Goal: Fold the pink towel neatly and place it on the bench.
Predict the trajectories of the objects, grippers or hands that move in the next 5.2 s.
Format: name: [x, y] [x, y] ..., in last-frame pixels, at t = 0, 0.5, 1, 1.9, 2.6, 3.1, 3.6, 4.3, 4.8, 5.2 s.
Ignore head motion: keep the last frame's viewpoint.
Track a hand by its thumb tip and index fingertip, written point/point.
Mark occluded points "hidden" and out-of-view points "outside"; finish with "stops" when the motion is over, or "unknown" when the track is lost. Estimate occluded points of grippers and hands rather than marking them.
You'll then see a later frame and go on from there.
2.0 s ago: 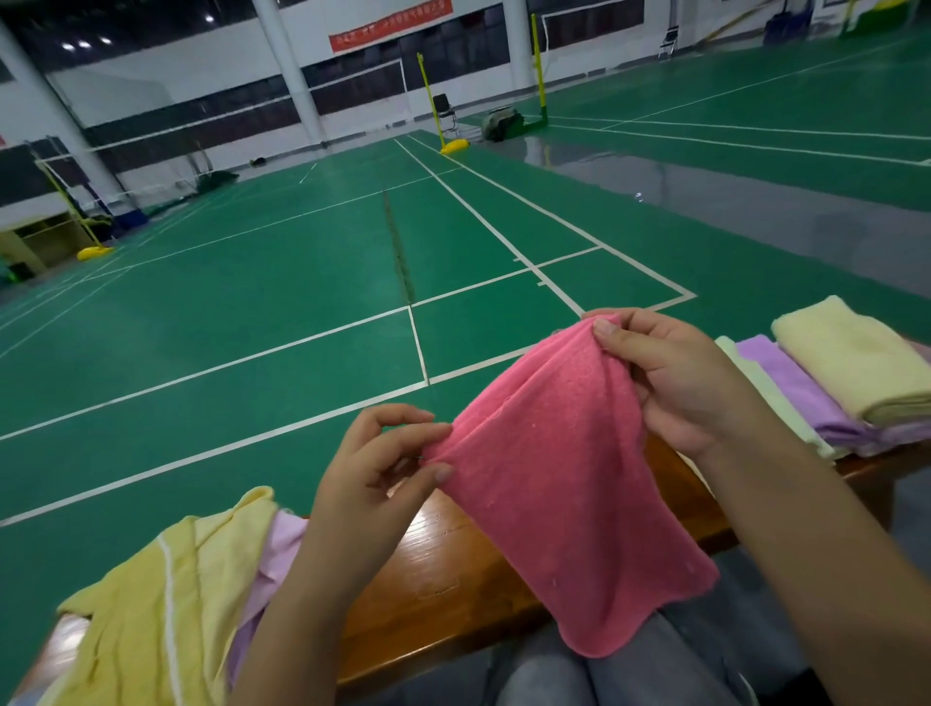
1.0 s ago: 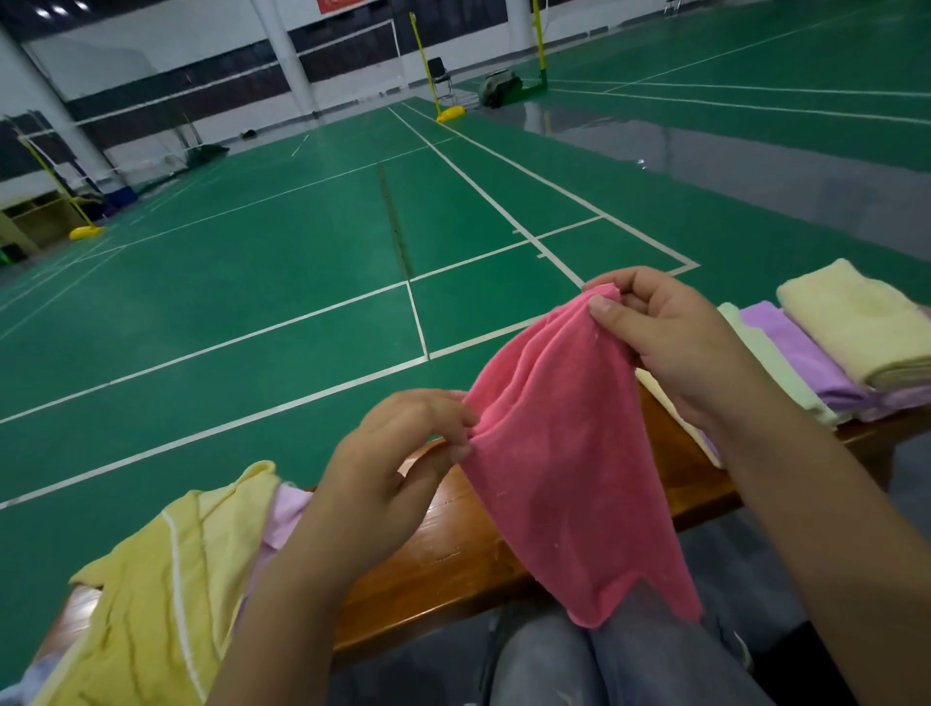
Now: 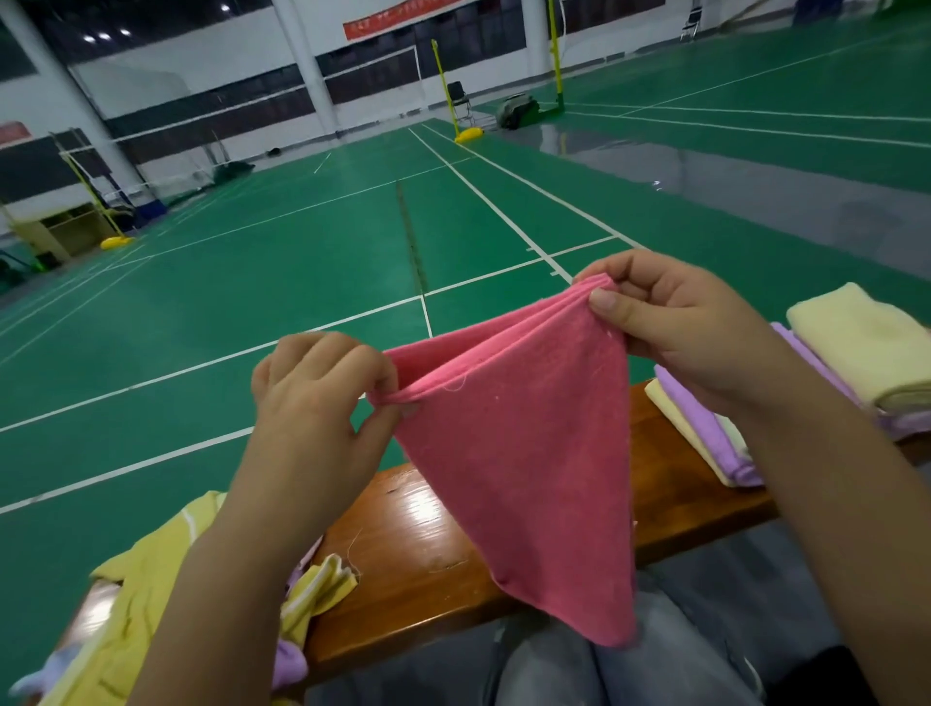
pink towel: [531, 451] [541, 470] [517, 424] [551, 534] [545, 521] [546, 522] [548, 523] [544, 508] [542, 518] [549, 534]
left hand: [414, 400]/[387, 391] [412, 400]/[404, 391] [421, 320]/[377, 344] [498, 582]/[496, 561] [467, 483]/[475, 471] [475, 461]/[480, 459] [491, 458]/[479, 475] [499, 451]/[478, 429] [501, 605]/[508, 533] [483, 567]/[490, 557]
right hand: [584, 297]/[570, 287] [622, 284]/[594, 276] [547, 261]/[537, 256] [617, 521]/[611, 523] [580, 471]/[590, 442] [581, 469]/[589, 441] [582, 467]/[589, 443] [586, 452]/[593, 418] [622, 578]/[584, 539] [614, 555]/[613, 542]

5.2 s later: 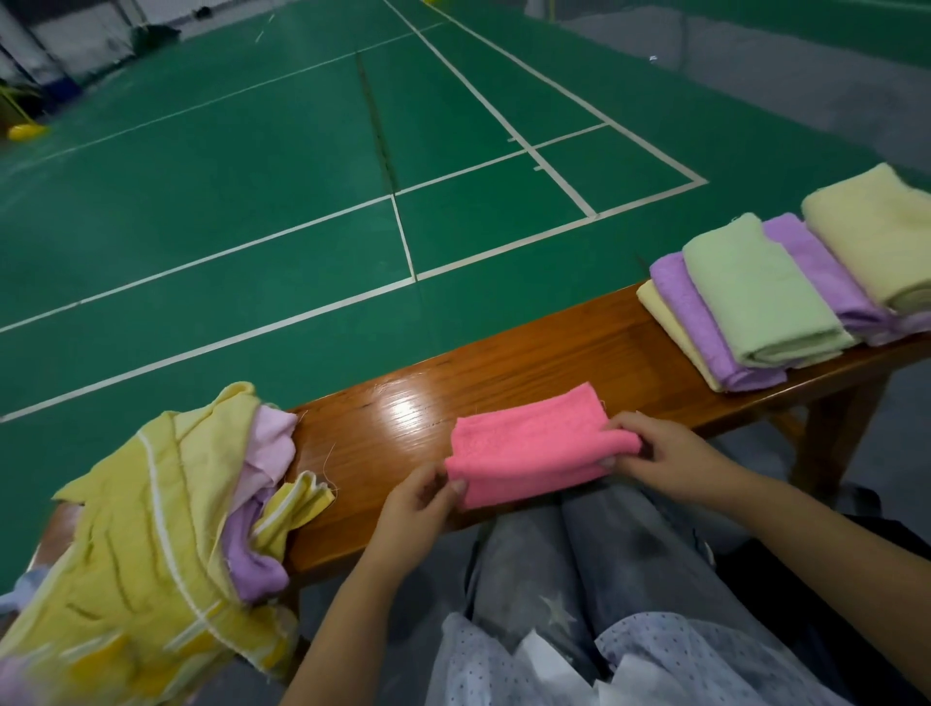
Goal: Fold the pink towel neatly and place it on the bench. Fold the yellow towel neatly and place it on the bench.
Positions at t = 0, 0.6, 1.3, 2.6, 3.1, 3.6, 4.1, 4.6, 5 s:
pink towel: [532, 447] [541, 435] [486, 446] [901, 354] outside outside [843, 216] stops
left hand: [464, 481]/[471, 471] [462, 425]/[463, 432] [479, 465]/[464, 474] [699, 421]/[665, 387] [837, 255]/[757, 247] [835, 287]/[807, 249] [571, 345]/[569, 336] [209, 556]/[175, 569] [197, 569]/[184, 597]
right hand: [599, 464]/[600, 453] [582, 404]/[606, 407] [533, 455]/[554, 459] [703, 394]/[689, 371] [819, 223]/[823, 228] [852, 236]/[872, 221] [612, 306]/[610, 297] [344, 514]/[342, 509] [336, 522]/[336, 516]

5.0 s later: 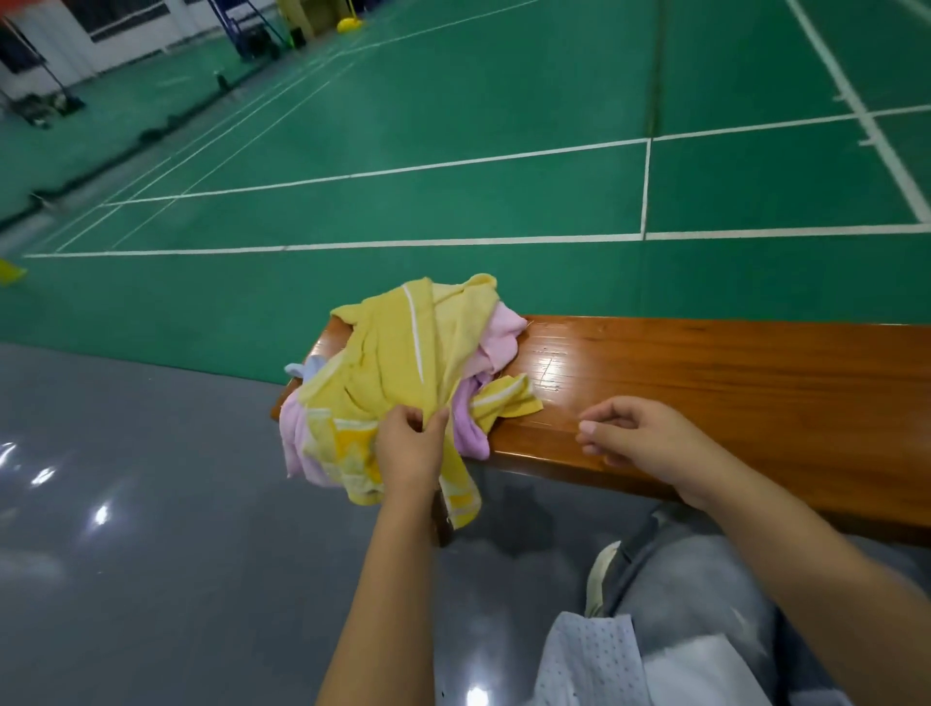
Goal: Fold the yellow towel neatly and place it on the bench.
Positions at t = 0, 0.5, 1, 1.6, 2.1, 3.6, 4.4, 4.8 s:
yellow towel with white trim: [390, 378] [451, 365] [581, 401] [684, 451] [703, 481] [742, 484] [761, 512] [767, 515]
left hand: [440, 408]/[427, 424] [574, 336]/[549, 363] [583, 418]/[559, 397] [844, 474]/[830, 471] [680, 442]/[660, 438] [628, 385]/[613, 382] [827, 368]/[811, 371] [844, 414]/[858, 403]
right hand: [576, 427]/[574, 422] [569, 430]/[554, 392] [895, 422]/[887, 421] outside outside outside [851, 378]/[828, 413] [870, 388]/[826, 405]

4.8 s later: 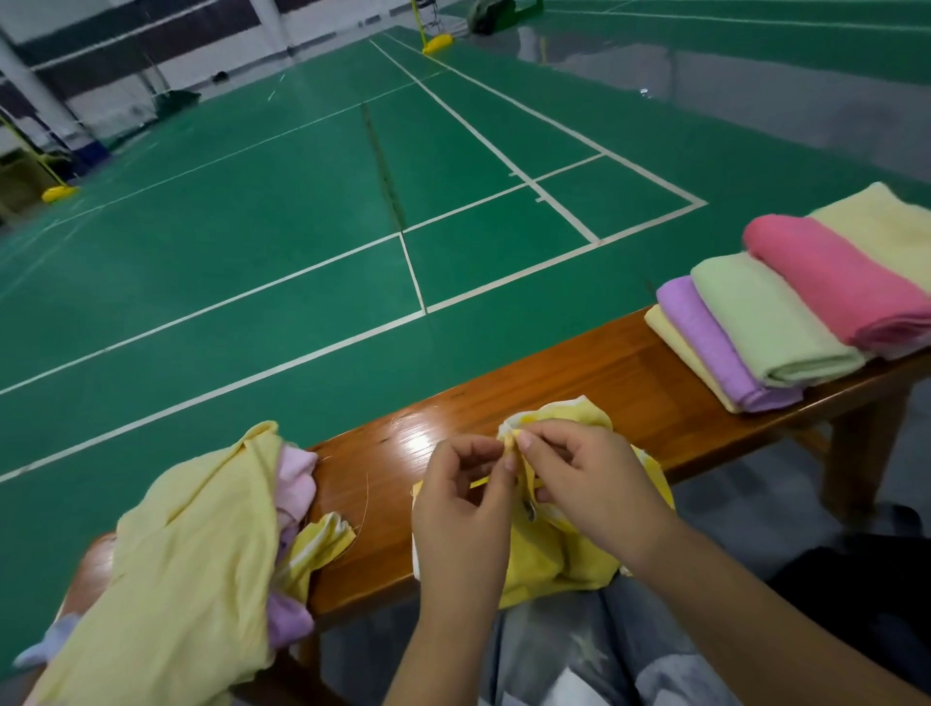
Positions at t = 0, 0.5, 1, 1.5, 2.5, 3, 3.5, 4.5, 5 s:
yellow towel with white trim: [545, 539] [558, 508] [589, 509] [565, 446] [532, 350] [516, 310] [469, 287] [501, 334] [542, 413]
left hand: [512, 457]/[507, 451] [502, 459]/[512, 449] [544, 424]/[527, 416] [393, 335]/[391, 334] [228, 258]/[219, 273] [329, 334]/[320, 336] [199, 221]/[206, 264] [243, 283]/[259, 300] [481, 338]/[478, 352]
right hand: [519, 430]/[507, 450] [594, 474]/[587, 474] [699, 477]/[706, 493] [708, 333]/[701, 337] [650, 130]/[641, 129] [667, 128]/[660, 122] [688, 24]/[672, 10] [637, 161]/[622, 168] [508, 307]/[501, 302]

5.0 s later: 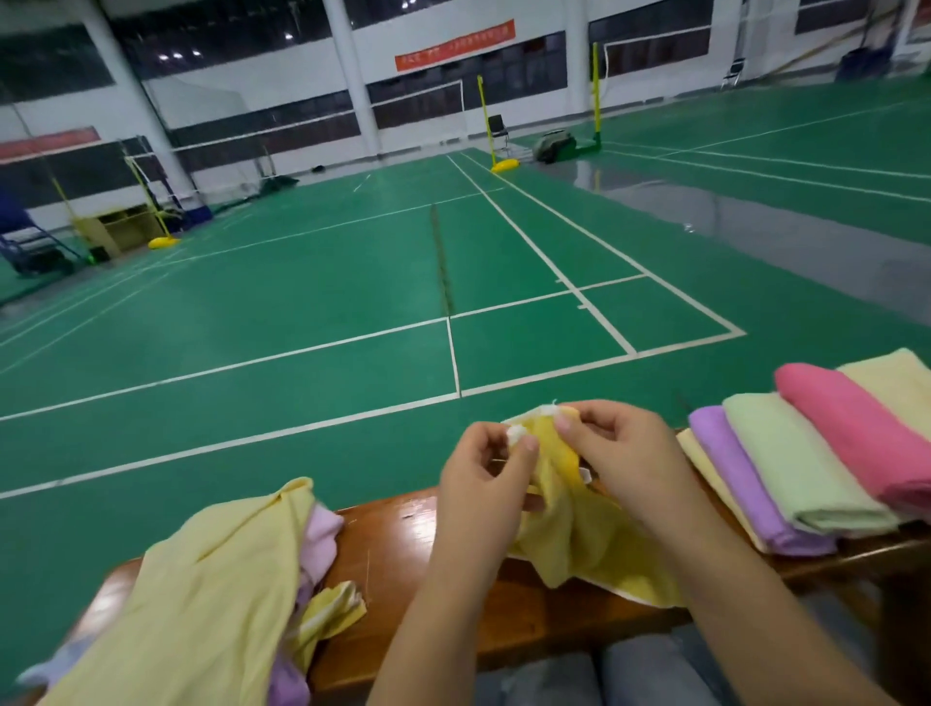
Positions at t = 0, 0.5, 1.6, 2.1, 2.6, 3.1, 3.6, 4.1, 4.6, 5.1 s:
yellow towel with white trim: [575, 517] [582, 535] [564, 514] [520, 475] [550, 483] [534, 465] [566, 571] [575, 602] [565, 582] [568, 577]
left hand: [527, 438]/[523, 450] [570, 467]/[576, 460] [518, 514]/[455, 440] [446, 381]/[444, 365] [401, 379]/[425, 386] [444, 330]/[440, 349] [511, 643]/[521, 640] [504, 569]/[503, 587] [505, 521]/[492, 514] [544, 554]/[509, 496]
right hand: [554, 415]/[549, 410] [569, 446]/[548, 421] [574, 402]/[549, 391] [610, 329]/[603, 325] [653, 351]/[613, 347] [586, 320]/[578, 320] [653, 621]/[642, 612] [637, 557]/[627, 559] [598, 515]/[608, 489] [604, 521]/[619, 480]

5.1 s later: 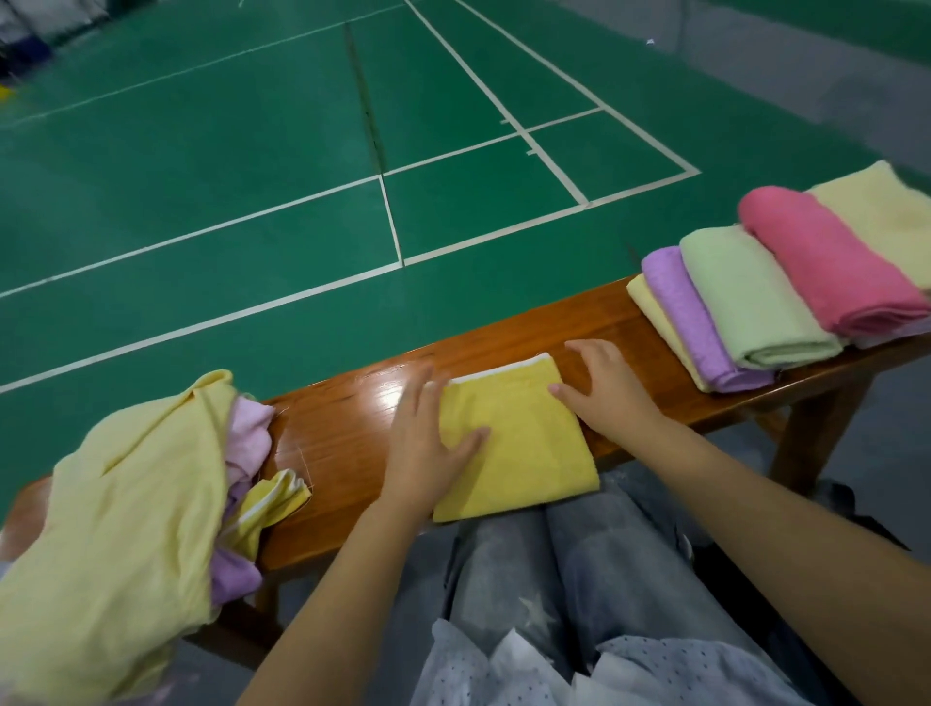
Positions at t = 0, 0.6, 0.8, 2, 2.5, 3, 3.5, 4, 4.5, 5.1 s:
yellow towel with white trim: [512, 440] [499, 453] [503, 464] [505, 460] [553, 407] [638, 340] [644, 339] [623, 346] stops
pale yellow towel: [119, 539] [119, 539] [119, 539] [119, 539] [119, 539] [119, 539] [119, 539] [119, 539] [119, 539] [102, 569]
left hand: [486, 423]/[446, 367] [435, 520]/[455, 477] [445, 524]/[449, 498] [417, 421]/[384, 415] [560, 439]/[525, 406] [638, 367]/[607, 339] [644, 376]/[622, 350] [414, 448]/[405, 422] [182, 579]/[179, 582] [156, 438]/[162, 453]
right hand: [549, 382]/[565, 338] [577, 503]/[547, 470] [568, 490]/[558, 469] [552, 460]/[575, 448] [608, 433]/[627, 433] [683, 380]/[699, 386] [684, 396]/[696, 402] [483, 455]/[487, 446] [365, 508]/[376, 478] [292, 568]/[295, 473]

